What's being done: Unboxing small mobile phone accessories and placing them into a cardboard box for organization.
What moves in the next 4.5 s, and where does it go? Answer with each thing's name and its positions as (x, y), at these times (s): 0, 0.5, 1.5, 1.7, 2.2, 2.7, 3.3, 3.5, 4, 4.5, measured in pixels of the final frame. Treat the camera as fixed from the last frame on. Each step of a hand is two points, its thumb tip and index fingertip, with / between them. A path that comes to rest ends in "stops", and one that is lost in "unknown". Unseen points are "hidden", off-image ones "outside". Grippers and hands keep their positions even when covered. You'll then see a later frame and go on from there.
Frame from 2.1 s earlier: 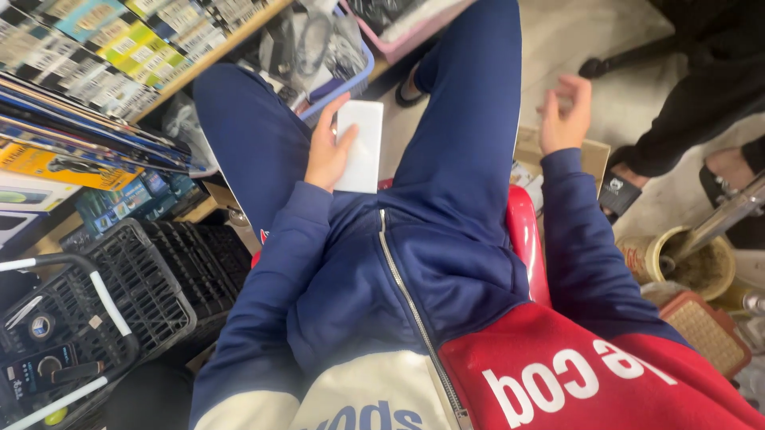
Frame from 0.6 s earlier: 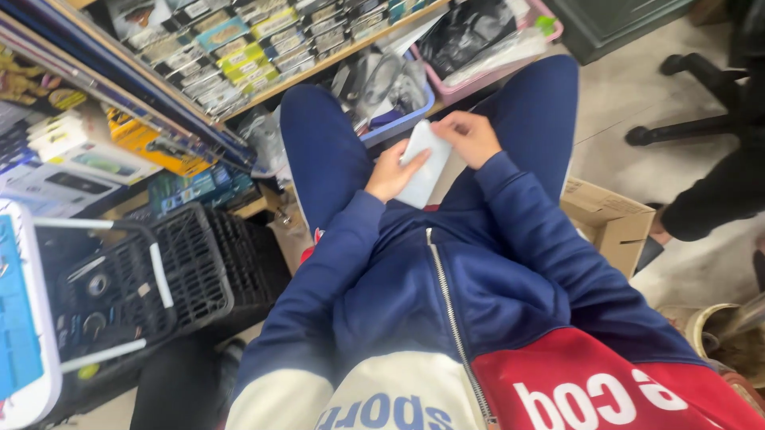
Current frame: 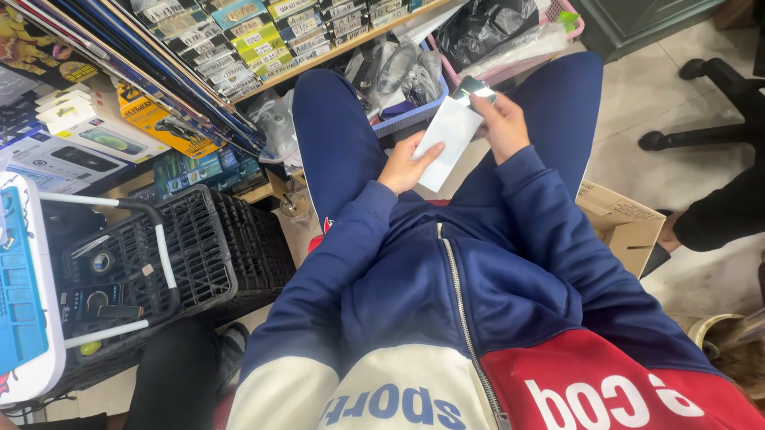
white paper sleeve: (446, 143) (448, 142) (429, 147) (429, 146) (428, 148) (423, 142) (416, 139) (420, 141) (414, 138) (428, 145)
black screen protector with gold logo: (473, 92) (484, 82) (459, 105) (460, 107) (456, 108) (450, 103) (438, 99) (442, 101) (435, 98) (455, 109)
left hand: (446, 144)/(445, 139) (447, 138)/(445, 142) (432, 133)/(433, 129) (429, 133)/(429, 130) (427, 135)/(427, 126) (422, 132)/(426, 137) (415, 127)/(417, 125) (418, 127)/(419, 125) (412, 129)/(413, 127) (425, 133)/(432, 131)
right hand: (474, 92)/(471, 97) (491, 90)/(484, 101) (444, 119)/(436, 104) (441, 123)/(427, 115) (434, 132)/(424, 121) (439, 138)/(427, 114) (436, 139)/(422, 130) (455, 114)/(447, 103) (434, 151)/(420, 139) (476, 99)/(489, 71)

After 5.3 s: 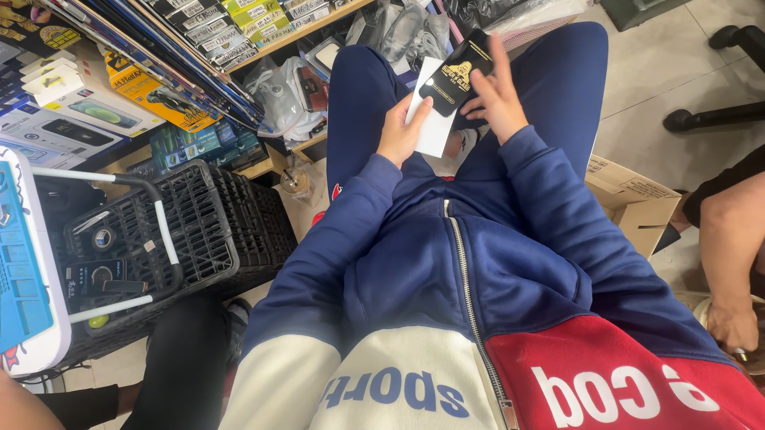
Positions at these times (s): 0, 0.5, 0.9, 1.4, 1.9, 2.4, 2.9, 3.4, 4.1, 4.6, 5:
white paper sleeve: (432, 113) (435, 117) (433, 117) (442, 125) (443, 128) (443, 130) (438, 116) (462, 117) (456, 141) (453, 146) (472, 109)
black screen protector with gold logo: (460, 73) (466, 81) (467, 77) (469, 80) (509, 44) (477, 66) hidden hidden hidden hidden hidden
bunch of white paper sleeves: (593, 223) (593, 223) (593, 223) (593, 223) (593, 223) (593, 223) (593, 223) (593, 223) (587, 229) (577, 233) (614, 176)
left hand: (430, 100)/(437, 100) (436, 105)/(443, 104) (434, 105)/(440, 104) (444, 112)/(448, 106) (441, 111)/(447, 112) (441, 110)/(450, 114) (434, 97)/(442, 100) (464, 98)/(463, 104) (454, 125)/(450, 137) (446, 130)/(446, 139) (473, 99)/(472, 101)
right hand: (472, 74)/(487, 38) (479, 71)/(488, 38) (448, 100)/(431, 81) (475, 76)/(466, 68) (517, 50)/(512, 49) (484, 68)/(475, 67) (461, 77)/(453, 77) (607, 82)/(602, 89) (564, 231)/(592, 252) (560, 228)/(576, 246) (611, 179)/(632, 180)

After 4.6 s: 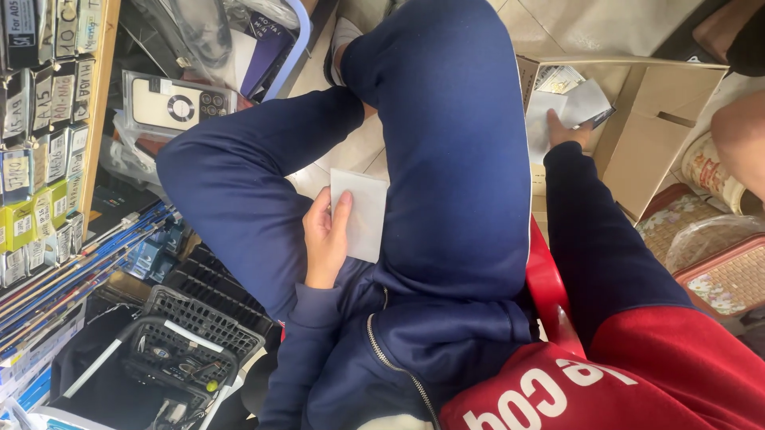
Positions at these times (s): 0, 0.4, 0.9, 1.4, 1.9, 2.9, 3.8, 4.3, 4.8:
bunch of white paper sleeves: (571, 107) (592, 120) (377, 236) (366, 251) (363, 253) (160, 229) hidden hidden hidden
silver screen protector box: (557, 80) (557, 80) (557, 80) (555, 94) (541, 112) (189, 227) (185, 219) (177, 229) (167, 225)
left hand: (340, 200)/(346, 207) (341, 206)/(343, 189) (374, 255)/(385, 189) (351, 242)/(367, 188) (346, 234)/(371, 197) (97, 251)/(96, 230) (104, 224)/(93, 176) (104, 229)/(120, 200) (133, 214)/(116, 182)
right hand: (550, 107)/(575, 118) (585, 125)/(618, 112) (405, 259)/(422, 213) (542, 124)/(586, 87) (539, 125)/(551, 108) (218, 256)/(160, 194) (198, 215)/(183, 159) (184, 217)/(176, 171) (177, 236)/(159, 167)

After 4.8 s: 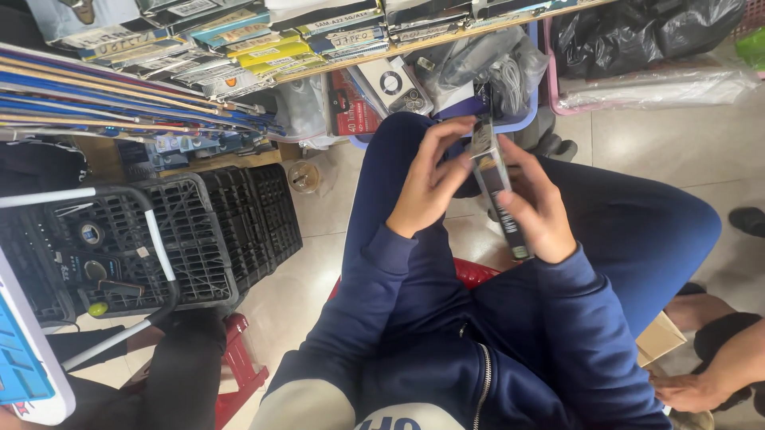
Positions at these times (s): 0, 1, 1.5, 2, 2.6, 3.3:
silver screen protector box: (500, 188) (143, 127) (60, 117) (53, 23) stops
left hand: (472, 159)/(471, 129) (119, 213)/(133, 170) (79, 205)/(77, 151) (209, 151)/(200, 142) (428, 186)/(417, 146) (419, 195)/(426, 166)
right hand: (496, 199)/(498, 145) (499, 176)/(501, 165) (495, 171)/(498, 159) (492, 177)/(494, 165) (445, 149)/(446, 135) (577, 162)/(531, 153)

